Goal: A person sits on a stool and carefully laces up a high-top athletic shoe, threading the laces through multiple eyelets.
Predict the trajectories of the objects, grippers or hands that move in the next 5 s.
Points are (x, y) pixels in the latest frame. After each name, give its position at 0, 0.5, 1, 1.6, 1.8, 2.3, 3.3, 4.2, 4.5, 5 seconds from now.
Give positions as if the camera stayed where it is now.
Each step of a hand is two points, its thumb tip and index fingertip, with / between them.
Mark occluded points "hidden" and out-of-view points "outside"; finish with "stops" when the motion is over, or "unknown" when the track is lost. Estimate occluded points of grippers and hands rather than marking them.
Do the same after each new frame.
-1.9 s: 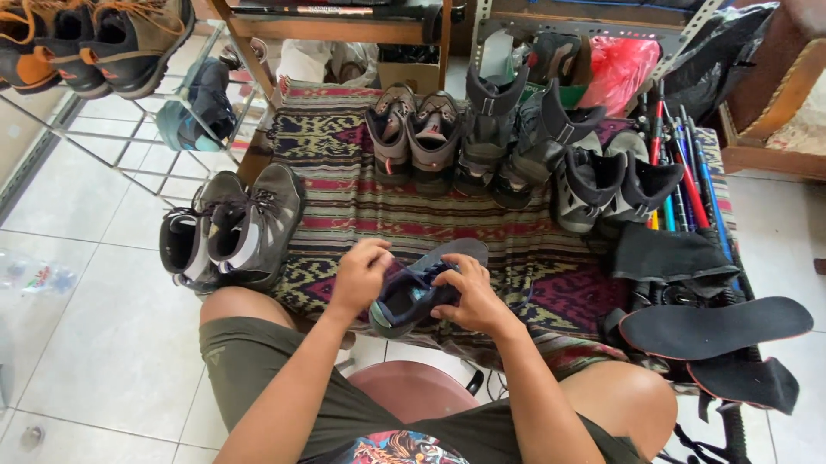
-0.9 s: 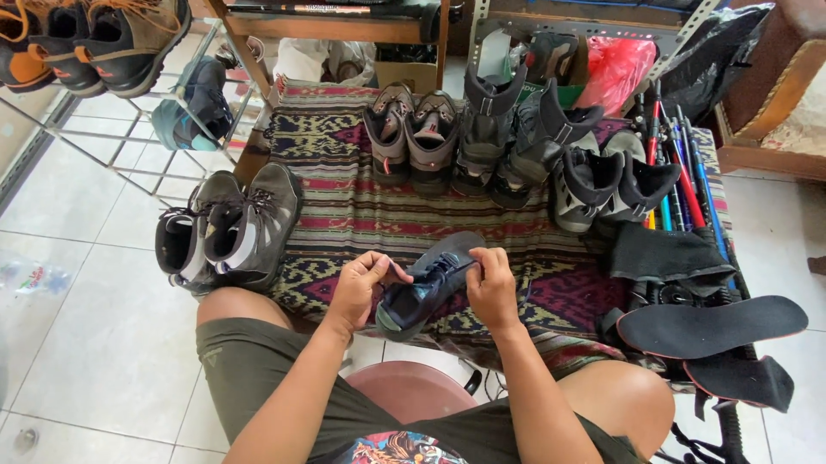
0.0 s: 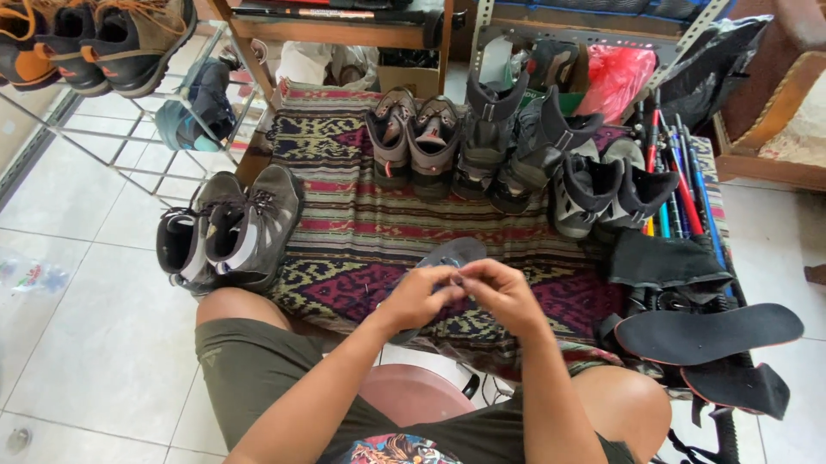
navy blue athletic shoe: (436, 273) (425, 286) (431, 284) (441, 286) (442, 286) (443, 285) (433, 284) stops
dark blue shoelace: (454, 275) (484, 257) (443, 272) (424, 291) (423, 292) (423, 291) (422, 282) (438, 269) stops
left hand: (462, 293)/(465, 276) (391, 246)/(397, 255) (415, 287)/(410, 275) (407, 301)/(410, 302) (408, 301)/(411, 302) (411, 301)/(413, 302) (410, 295)/(415, 283) (399, 283)/(404, 275) stops
right hand: (466, 287)/(459, 274) (604, 264)/(604, 248) (514, 263)/(516, 251) (439, 286)/(434, 288) (438, 285)/(430, 293) (432, 288)/(427, 291) (428, 286)/(431, 284) (634, 263)/(628, 271) (497, 263)/(503, 258) (453, 288)/(456, 294)

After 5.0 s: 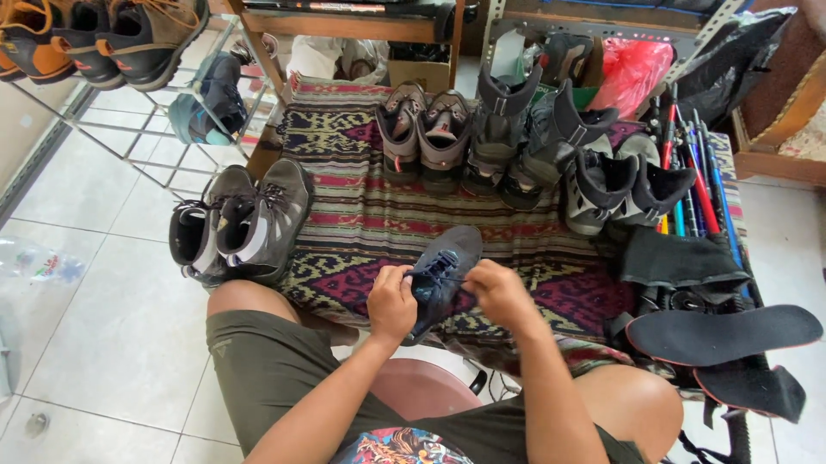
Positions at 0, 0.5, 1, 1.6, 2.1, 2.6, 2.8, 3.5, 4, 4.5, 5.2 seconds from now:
left hand: (407, 278)/(413, 271) (452, 279)/(456, 263) (461, 289)/(460, 275) (329, 191)/(329, 197) (428, 279)/(433, 268) (433, 291)/(438, 285) (430, 292)/(434, 274) (430, 290)/(438, 266) (434, 291)/(438, 269) (426, 286)/(419, 275) (434, 291)/(431, 276)
right hand: (461, 285)/(464, 291) (473, 271)/(469, 260) (465, 267)/(468, 260) (454, 278)/(458, 269) (432, 300)/(441, 299) (436, 303)/(440, 297) (436, 302)/(442, 297) (441, 302)/(441, 293) (441, 300)/(440, 292) (438, 301)/(438, 291) (441, 290)/(438, 292)

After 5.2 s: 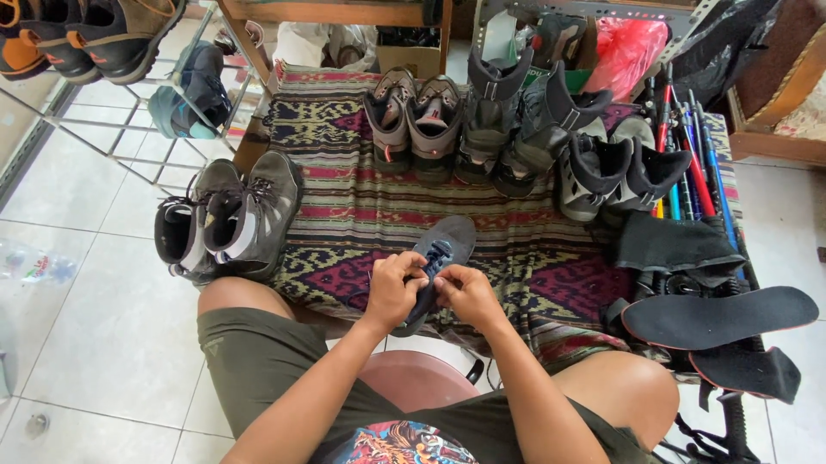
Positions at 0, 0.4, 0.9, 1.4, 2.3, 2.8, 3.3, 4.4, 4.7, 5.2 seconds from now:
dark blue shoelace: (436, 262) (440, 259) (432, 263) (431, 264) (430, 263) (461, 266) (445, 264) stops
left hand: (428, 282)/(425, 267) (428, 284)/(424, 258) (414, 269)/(416, 254) (395, 261)/(403, 259) (406, 270)/(405, 273) (424, 284)/(422, 267) (423, 283)/(423, 276) (425, 289)/(430, 276) (425, 286)/(432, 276) (424, 280)/(428, 280)
right hand: (435, 280)/(432, 283) (503, 248)/(493, 256) (439, 291)/(441, 280) (471, 295)/(474, 298) (481, 266)/(480, 242) (611, 237)/(606, 226) (513, 249)/(513, 250) (434, 287)/(439, 292) (438, 289)/(441, 294) (438, 291)/(433, 276)

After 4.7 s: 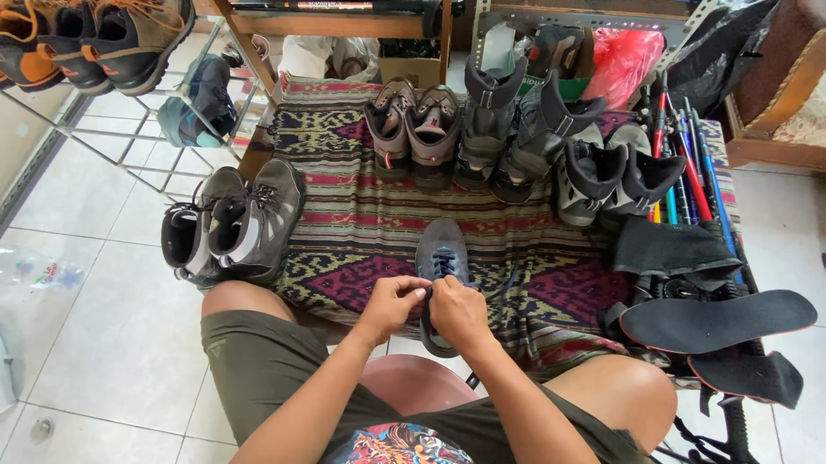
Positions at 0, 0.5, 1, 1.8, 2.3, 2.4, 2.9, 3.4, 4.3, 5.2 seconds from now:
dark blue shoelace: (443, 267) (442, 267) (436, 273) (440, 272) (442, 269) (443, 266) (440, 265) (422, 257) (433, 264) (443, 266)
left hand: (424, 290)/(431, 280) (424, 284)/(427, 284) (287, 258)/(291, 255) (400, 285)/(397, 271) (418, 291)/(421, 267) (415, 291)/(419, 269) (424, 286)/(428, 267) (410, 280)/(404, 264) (423, 284)/(424, 271) (431, 289)/(428, 279)
right hand: (437, 294)/(440, 298) (437, 295)/(432, 281) (458, 280)/(459, 268) (466, 288)/(469, 283) (454, 304)/(448, 291) (453, 307)/(449, 290) (446, 277)/(445, 277) (452, 267)/(458, 272) (430, 291)/(444, 272) (467, 282)/(466, 275)

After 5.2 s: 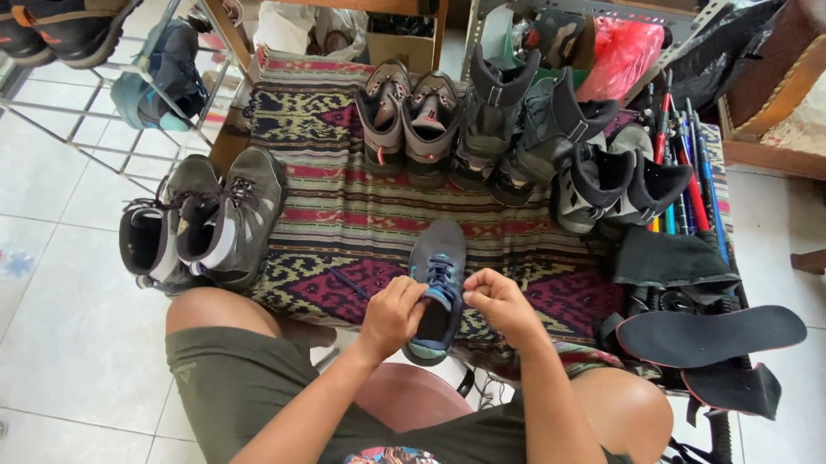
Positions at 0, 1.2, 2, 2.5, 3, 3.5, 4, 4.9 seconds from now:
left hand: (428, 300)/(426, 289) (430, 268)/(424, 274) (426, 272)/(424, 274) (428, 276)/(425, 276) (432, 265)/(431, 272) (426, 262)/(426, 269) (436, 279)/(431, 282) (423, 261)/(424, 271)
right hand: (466, 293)/(465, 284) (451, 272)/(453, 275) (442, 279)/(438, 258) (442, 281)/(441, 258) (440, 279)/(440, 258) (450, 275)/(456, 267) (456, 272)/(457, 266) (461, 286)/(461, 272)

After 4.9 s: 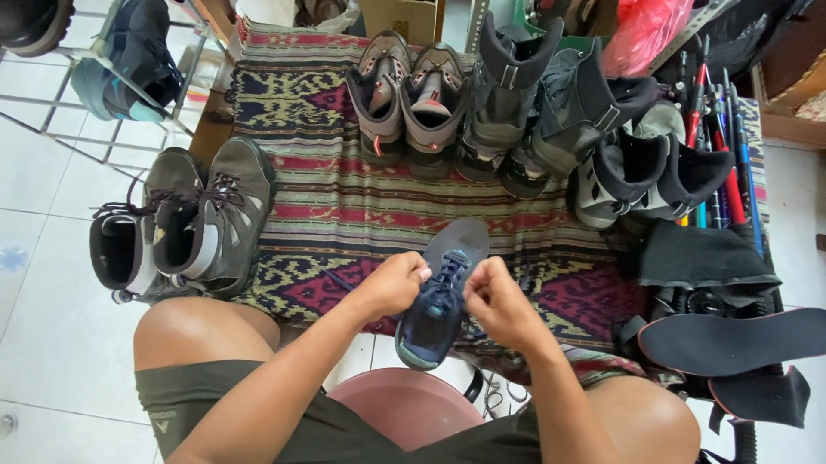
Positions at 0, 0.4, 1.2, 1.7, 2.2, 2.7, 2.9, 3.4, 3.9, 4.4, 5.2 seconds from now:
dark blue shoelace: (448, 275) (448, 274) (445, 276) (442, 276) (444, 276) (449, 269) (448, 276) (449, 274) (453, 257) (449, 272) (460, 285)
left hand: (428, 272)/(429, 281) (439, 281)/(434, 285) (396, 281)/(408, 266) (423, 274)/(435, 265) (451, 257)/(445, 267) (454, 259)/(446, 267) (460, 263)/(452, 270) (454, 271)/(450, 272) (450, 268)/(449, 260) (450, 276)/(455, 276) (361, 257)/(348, 222)
right hand: (470, 297)/(470, 282) (460, 291)/(463, 274) (475, 316)/(470, 291) (469, 299)/(474, 276) (454, 287)/(455, 280) (436, 311)/(431, 301) (417, 330)/(410, 318) (444, 315)/(446, 316) (478, 270)/(472, 260) (450, 289)/(459, 263) (591, 275)/(611, 263)

